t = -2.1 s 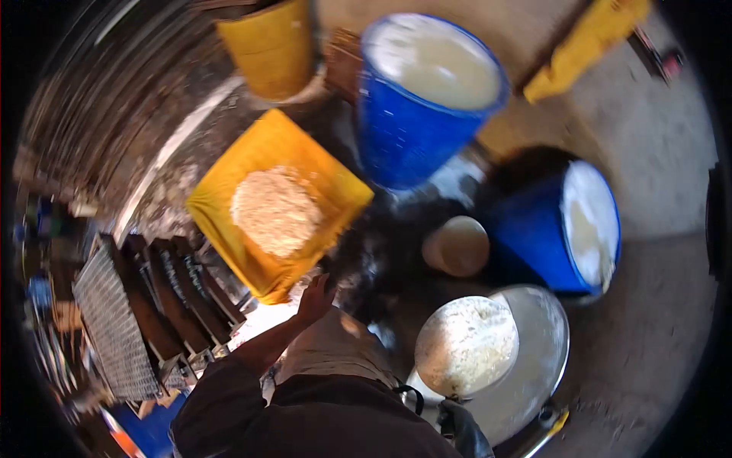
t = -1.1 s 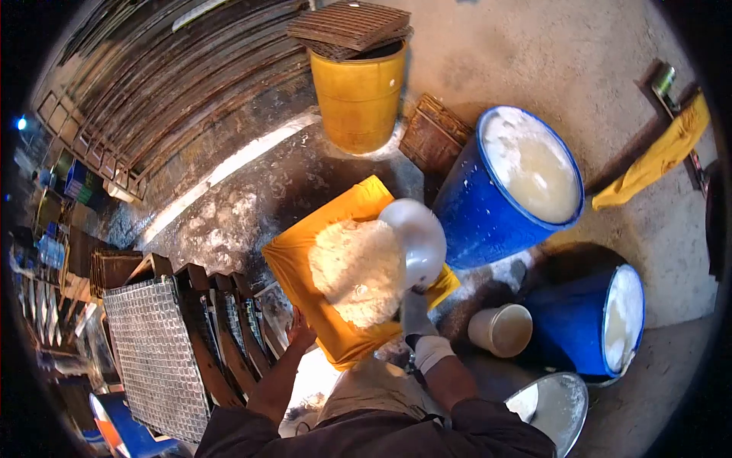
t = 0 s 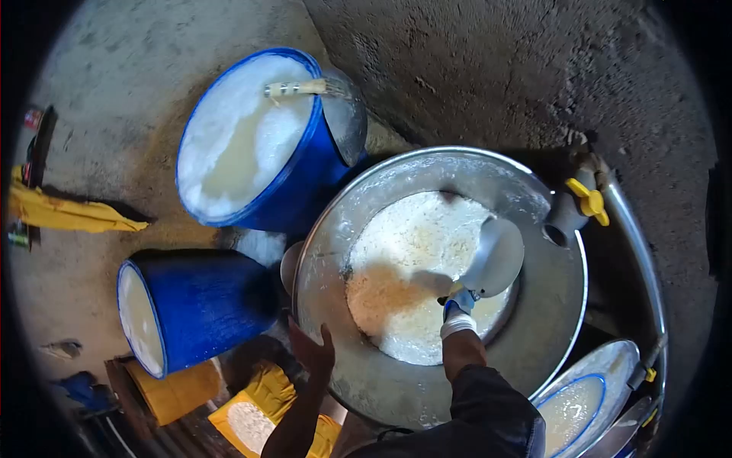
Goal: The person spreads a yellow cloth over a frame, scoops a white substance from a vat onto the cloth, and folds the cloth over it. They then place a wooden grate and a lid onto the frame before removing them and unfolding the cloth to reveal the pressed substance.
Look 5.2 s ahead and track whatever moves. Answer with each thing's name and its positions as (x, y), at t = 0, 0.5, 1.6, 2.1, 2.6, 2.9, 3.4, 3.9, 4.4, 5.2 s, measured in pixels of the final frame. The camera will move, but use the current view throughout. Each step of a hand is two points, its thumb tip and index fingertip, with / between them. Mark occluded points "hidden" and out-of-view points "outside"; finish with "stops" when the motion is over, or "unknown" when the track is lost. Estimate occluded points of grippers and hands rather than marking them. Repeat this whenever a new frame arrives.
round metal scoop with handle: (494, 259) (431, 245) (254, 450) (245, 440) (214, 367) (458, 317) (487, 271) (454, 261) (327, 382) (255, 457)
left hand: (326, 324)/(291, 316) (326, 325)/(290, 315) outside outside outside (299, 420)/(287, 415) (322, 396)/(320, 390) (320, 386)/(318, 378) (301, 429)/(298, 424) outside
right hand: (463, 276)/(459, 276) (429, 289)/(436, 292) outside (271, 448)/(274, 450) (254, 398)/(257, 393) (426, 355)/(424, 354) (459, 281)/(452, 283) (448, 306)/(450, 310) (375, 426)/(380, 429) outside

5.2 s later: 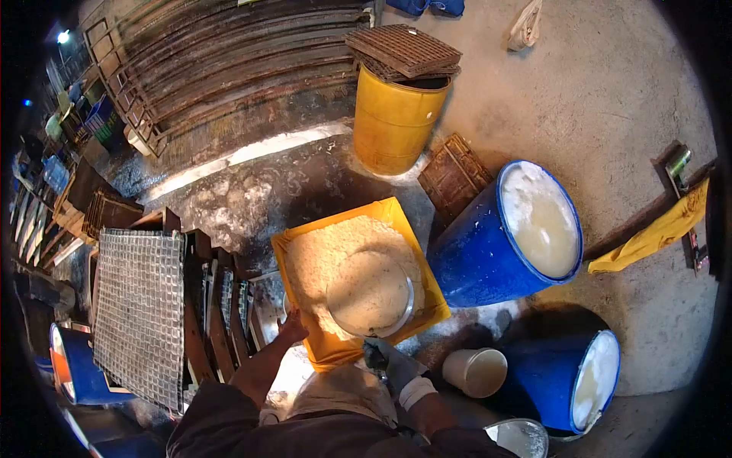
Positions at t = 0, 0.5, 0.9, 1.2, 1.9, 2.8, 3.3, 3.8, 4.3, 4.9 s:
round metal scoop with handle: (369, 294) (480, 275) outside outside outside (484, 449) (399, 331) (395, 274) (527, 399) outside
left hand: (309, 326)/(297, 305) (311, 325)/(301, 307) (398, 370)/(404, 360) (432, 404)/(433, 396) (426, 413)/(424, 403) (369, 355)/(366, 343) (303, 330)/(294, 300) (304, 330)/(295, 301) (333, 331)/(329, 313) (437, 406)/(441, 396)
right hand: (367, 335)/(368, 340) (471, 317)/(470, 317) outside outside outside outside (400, 384)/(398, 392) (381, 316)/(379, 320) (500, 423)/(501, 424) outside

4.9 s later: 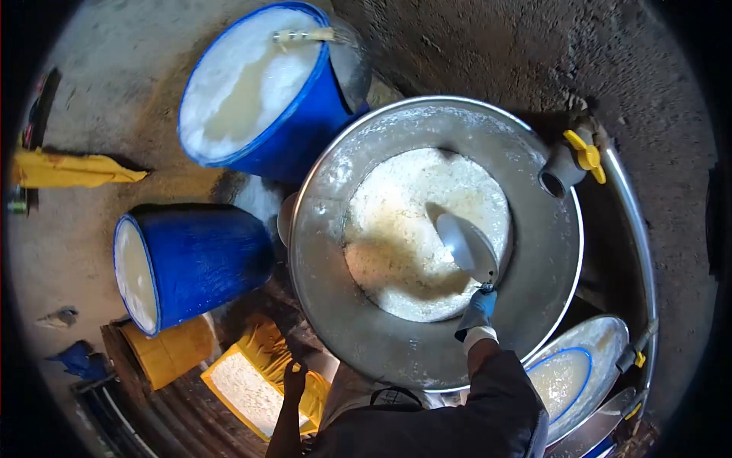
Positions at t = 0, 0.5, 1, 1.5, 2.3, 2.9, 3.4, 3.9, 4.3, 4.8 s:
round metal scoop with handle: (467, 247) (415, 285) (388, 296) (304, 360) (239, 417) (213, 302) (459, 228) (400, 269) (382, 287) (342, 333)
left hand: (305, 363)/(297, 355) (307, 367)/(301, 365) (308, 374)/(306, 369) (286, 418)/(281, 417) (299, 430)/(286, 438) (291, 427)/(283, 431) (302, 383)/(292, 377) (304, 380)/(297, 376) (309, 379)/(305, 374) (289, 407)/(282, 406)
right hand: (485, 282)/(485, 287) (443, 306)/(448, 310) (433, 336)/(439, 338) (360, 400)/(365, 405) (260, 423)/(263, 425) (252, 341)/(251, 333) (464, 271)/(463, 274) (426, 295)/(430, 297) (422, 318)/(427, 321) (395, 383)/(400, 389)

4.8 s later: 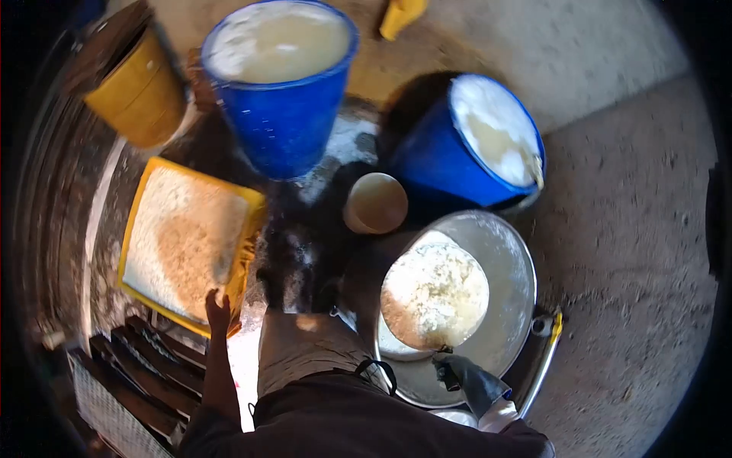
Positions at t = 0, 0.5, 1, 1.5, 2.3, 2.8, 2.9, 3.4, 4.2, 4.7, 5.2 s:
round metal scoop with handle: (435, 297) (231, 262) (164, 242) (278, 134) (461, 288) (416, 265) (415, 268) (443, 301) (200, 265) (153, 259) (162, 207)
left hand: (225, 294)/(216, 285) (184, 319)/(153, 303) (183, 318)/(153, 305) (172, 295)/(158, 291) (331, 289)/(322, 280) (330, 289)/(318, 282) (331, 289)/(321, 284) (290, 292)/(283, 284) (173, 314)/(160, 307) stops
right hand: (435, 352)/(439, 357) (268, 322)/(268, 329) (186, 278)/(191, 283) (302, 194)/(312, 193) (446, 307)/(443, 307) (405, 294)/(404, 299) (404, 299)/(404, 304) (435, 351)/(438, 355) (222, 303)/(227, 306) (183, 291)/(186, 293) (189, 241)/(191, 240)

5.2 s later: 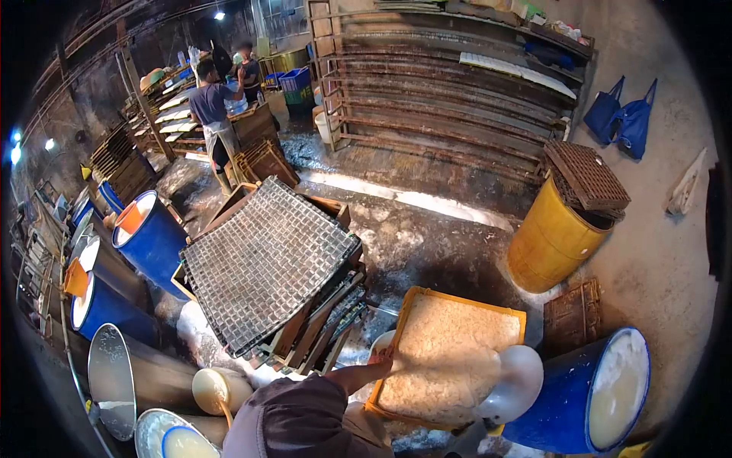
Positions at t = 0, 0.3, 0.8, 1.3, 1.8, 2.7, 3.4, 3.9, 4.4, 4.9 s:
round metal scoop with handle: (510, 385) (552, 450) hidden outside outside outside (471, 376) (538, 414) hidden outside
left hand: (389, 357)/(394, 347) (400, 373)/(406, 358) outside outside outside (403, 397)/(408, 379) (387, 375)/(393, 347) (388, 372)/(397, 346) outside outside
right hand: (483, 416)/(482, 416) outside outside outside outside outside (455, 417)/(447, 416) (510, 446)/(509, 448) outside outside

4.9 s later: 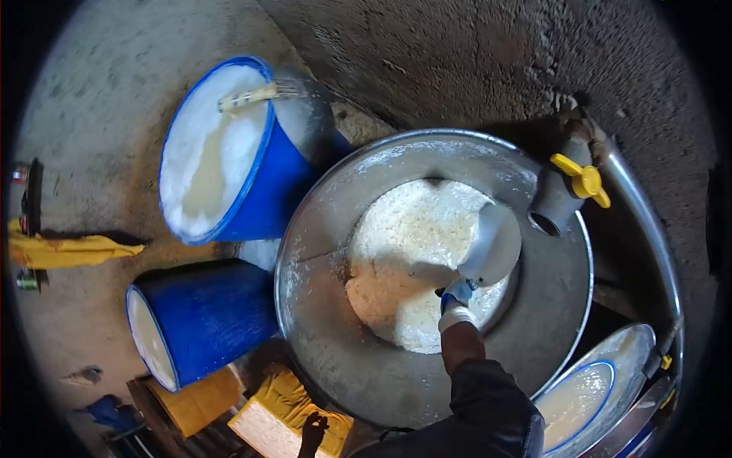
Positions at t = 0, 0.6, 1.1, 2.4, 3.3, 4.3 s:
round metal scoop with handle: (489, 246) (415, 250) (331, 384) outside (203, 413) (271, 381)
yellow cloth: (284, 420) (284, 420) (284, 420) (284, 420) (284, 420) (290, 450)
left hand: (326, 416)/(318, 409) (322, 409)/(318, 404) (317, 429)/(317, 426) outside outside outside
right hand: (461, 265)/(457, 265) (423, 296)/(429, 301) (382, 424)/(386, 432) outside (228, 420)/(225, 415) (306, 380)/(290, 368)

